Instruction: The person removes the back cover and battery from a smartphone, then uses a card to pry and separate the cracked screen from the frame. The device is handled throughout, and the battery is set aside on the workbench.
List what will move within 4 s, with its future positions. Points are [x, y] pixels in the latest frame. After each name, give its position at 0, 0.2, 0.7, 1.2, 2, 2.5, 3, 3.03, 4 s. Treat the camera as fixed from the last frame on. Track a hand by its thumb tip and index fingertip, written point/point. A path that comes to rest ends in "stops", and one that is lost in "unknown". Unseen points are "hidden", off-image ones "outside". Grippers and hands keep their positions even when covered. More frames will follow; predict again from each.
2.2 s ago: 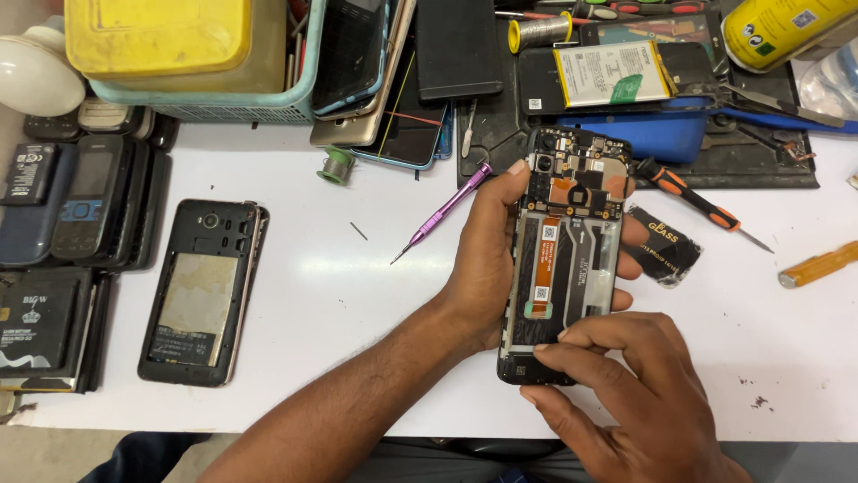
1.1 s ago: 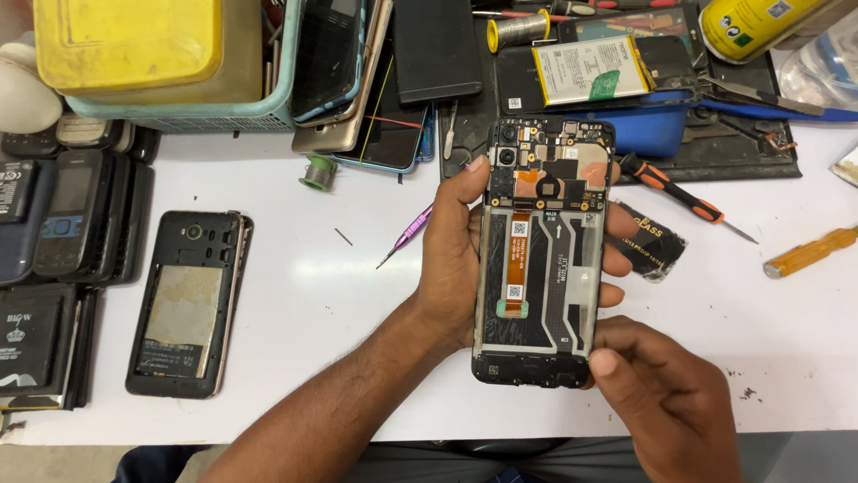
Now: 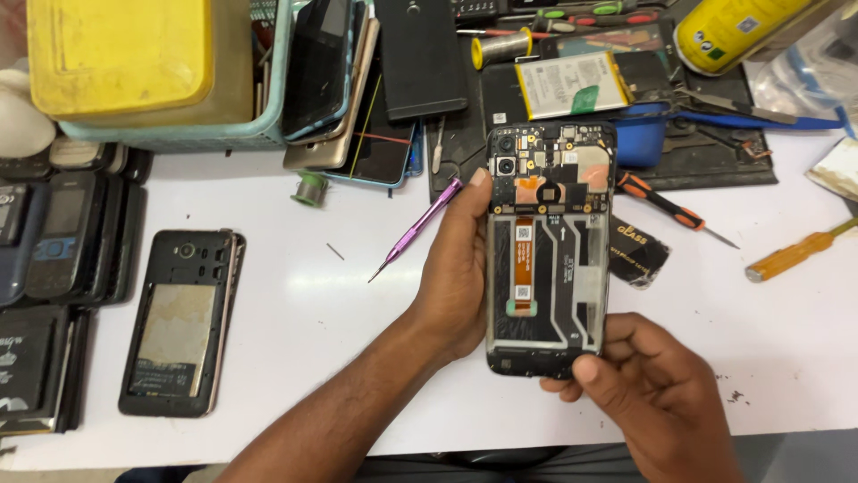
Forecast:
cracked black smartphone with exposed internals: [550, 251] [588, 227] [544, 228] [529, 224] [542, 236] [657, 200] [679, 204] [678, 204] [667, 207]
left hand: [480, 189]/[556, 205] [513, 208]/[564, 216] [587, 258]/[559, 201] [563, 231]/[553, 200] [586, 254]/[564, 187] [590, 297]/[605, 257] [599, 334]/[630, 257] [600, 335]/[631, 257] [580, 329]/[623, 256]
right hand: [585, 362]/[574, 343] [622, 330]/[607, 311] [540, 350]/[570, 317] [566, 354]/[573, 318] [596, 318]/[586, 270] [686, 246]/[639, 239] [705, 259]/[644, 251] [705, 258]/[644, 250] [699, 251]/[632, 254]

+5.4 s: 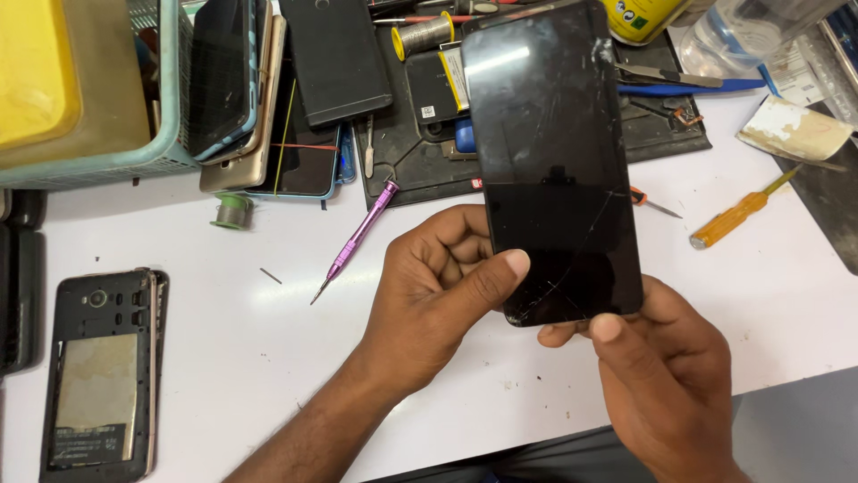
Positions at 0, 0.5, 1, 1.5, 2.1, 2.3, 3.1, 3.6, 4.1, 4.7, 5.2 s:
cracked black smartphone with exposed internals: [552, 166] [535, 232] [472, 285] [472, 283] [470, 283] [468, 285] [467, 282] [467, 287] [464, 290] [466, 301] [477, 306]
black card with gold GLASS lettering: [559, 217] [559, 217] [559, 217] [653, 228] [706, 266] [675, 266] [669, 258] [652, 235] [620, 275] [634, 277] [678, 260]
left hand: [515, 256]/[526, 247] [566, 317]/[513, 233] [525, 315]/[536, 208] [527, 317]/[525, 210] [524, 317]/[525, 209] [521, 316]/[525, 210] [520, 314]/[518, 210] [525, 308]/[520, 213] [516, 293]/[518, 214] [510, 307]/[525, 229] [530, 335]/[536, 239]
right hand: [608, 320]/[573, 293] [652, 267]/[615, 257] [624, 243]/[640, 205] [593, 244]/[612, 233] [629, 273]/[632, 261] [624, 273]/[635, 270] [627, 258]/[638, 261] [640, 256]/[654, 242] [602, 257]/[617, 259] [593, 268]/[603, 268] [611, 284]/[612, 287]

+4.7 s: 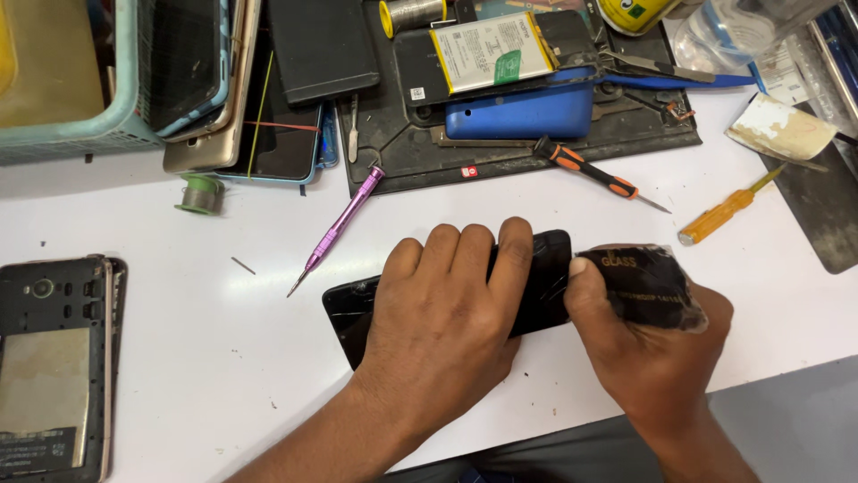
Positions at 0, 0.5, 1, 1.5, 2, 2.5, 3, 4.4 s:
cracked black smartphone with exposed internals: [450, 298] [461, 303] [460, 307] [455, 303] [465, 310] [467, 317] [469, 322] [475, 335]
black card with gold GLASS lettering: [635, 284] [651, 270] [643, 263] [640, 259] [654, 265] [639, 270] [643, 280] [671, 305]
left hand: [495, 305]/[512, 226] [513, 333]/[523, 236] [509, 355]/[519, 247] [503, 350]/[517, 241] [511, 346]/[528, 247] [509, 357]/[522, 254] [503, 367]/[516, 260] [510, 372]/[532, 283]
right hand: [579, 267]/[588, 266] [594, 283]/[596, 285] [589, 283]/[591, 286] [594, 272]/[589, 278] [599, 281]/[593, 295] [589, 291]/[588, 286] [588, 298]/[590, 297] [606, 293]/[601, 332]

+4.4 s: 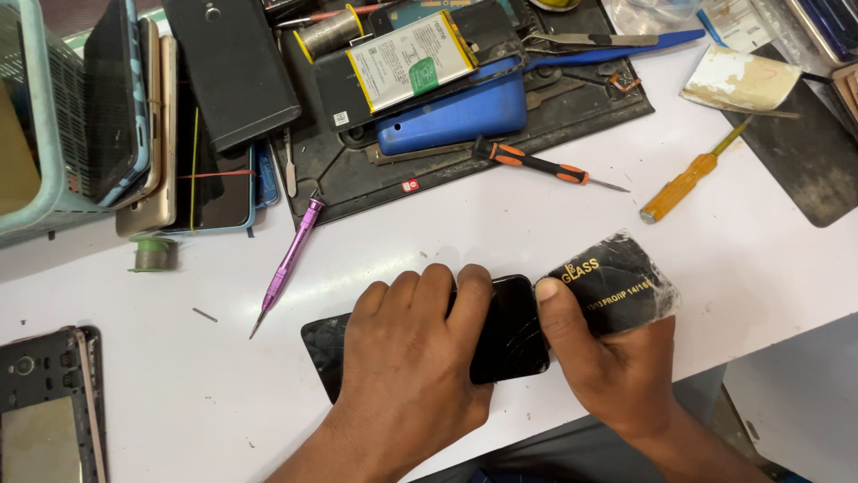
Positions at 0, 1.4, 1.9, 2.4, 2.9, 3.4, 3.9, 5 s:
cracked black smartphone with exposed internals: [428, 341] [443, 346] [441, 344] [473, 233] [368, 262] [370, 278] [381, 288] [389, 296]
black card with gold GLASS lettering: [609, 287] [651, 285] [605, 286] [688, 268] [549, 350] [550, 354] [548, 344] [538, 338]
left hand: [471, 372]/[475, 282] [474, 381]/[504, 296] [465, 366]/[516, 308] [370, 279]/[319, 160] [408, 233]/[357, 209] [427, 254]/[339, 211] [439, 265]/[345, 217] [453, 272]/[359, 224]
right hand: [548, 282]/[551, 322] [580, 292]/[570, 305] [559, 315]/[557, 322] [600, 269]/[594, 283] [503, 354]/[489, 342] [503, 346]/[493, 347] [498, 339]/[493, 348] [482, 327]/[487, 338]

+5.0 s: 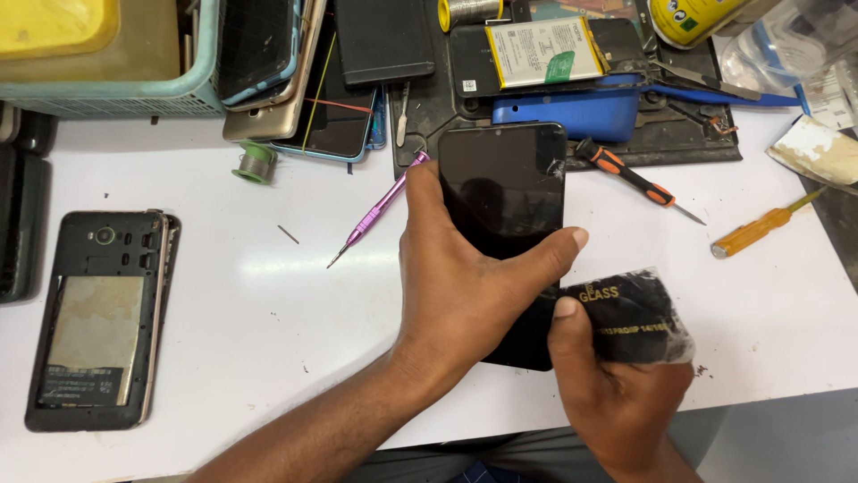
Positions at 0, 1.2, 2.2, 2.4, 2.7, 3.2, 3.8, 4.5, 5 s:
cracked black smartphone with exposed internals: [503, 246] [532, 257] [559, 251] [560, 250] [565, 249] [558, 250] [553, 253] [559, 253] [551, 255]
black card with gold GLASS lettering: [621, 318] [652, 279] [673, 307] [677, 308] [674, 319] [663, 321] [669, 302] [670, 311] [655, 302]
left hand: [578, 234]/[488, 177] [547, 265]/[519, 154] [586, 325]/[495, 145] [591, 324]/[498, 142] [583, 320]/[499, 140] [580, 317]/[497, 138] [589, 316]/[496, 143] [572, 318]/[496, 148] [574, 320]/[497, 152]
right hand: [568, 299]/[566, 311] [601, 277]/[586, 306] [623, 296]/[606, 305] [630, 297]/[608, 306] [628, 298]/[608, 305] [620, 298]/[603, 305] [625, 283]/[596, 299] [610, 292]/[605, 289] [601, 283]/[590, 292]

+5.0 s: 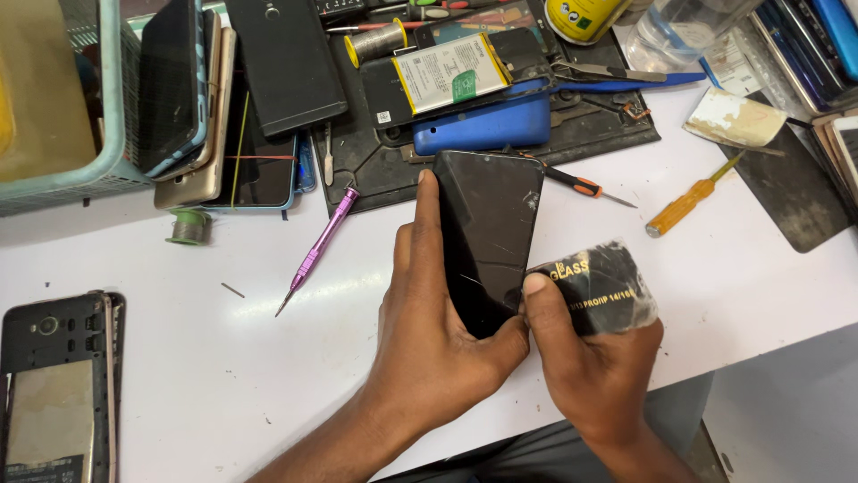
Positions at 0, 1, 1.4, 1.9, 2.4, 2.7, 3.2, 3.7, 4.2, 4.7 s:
cracked black smartphone with exposed internals: [483, 264] [494, 270] [501, 273] [512, 278] [515, 282] [517, 284] [507, 280] [519, 285] stops
black card with gold GLASS lettering: [589, 291] [609, 278] [618, 268] [644, 244] [655, 236] [664, 228] [647, 230] [665, 220] [662, 206] [674, 225]
left hand: [517, 322]/[413, 176] [529, 322]/[432, 181] [529, 325]/[435, 182] [538, 336]/[446, 188] [538, 341]/[452, 193] [542, 344]/[452, 196] [535, 333]/[443, 191] [539, 343]/[455, 196] [540, 346]/[457, 196] [543, 350]/[459, 198]
right hand: [537, 282]/[530, 292] [567, 271]/[548, 299] [577, 260]/[555, 289] [604, 240]/[574, 259] [617, 233]/[595, 247] [627, 227]/[601, 240] [607, 224]/[582, 252] [630, 220]/[600, 237] [632, 209]/[606, 220] [625, 226]/[609, 235]

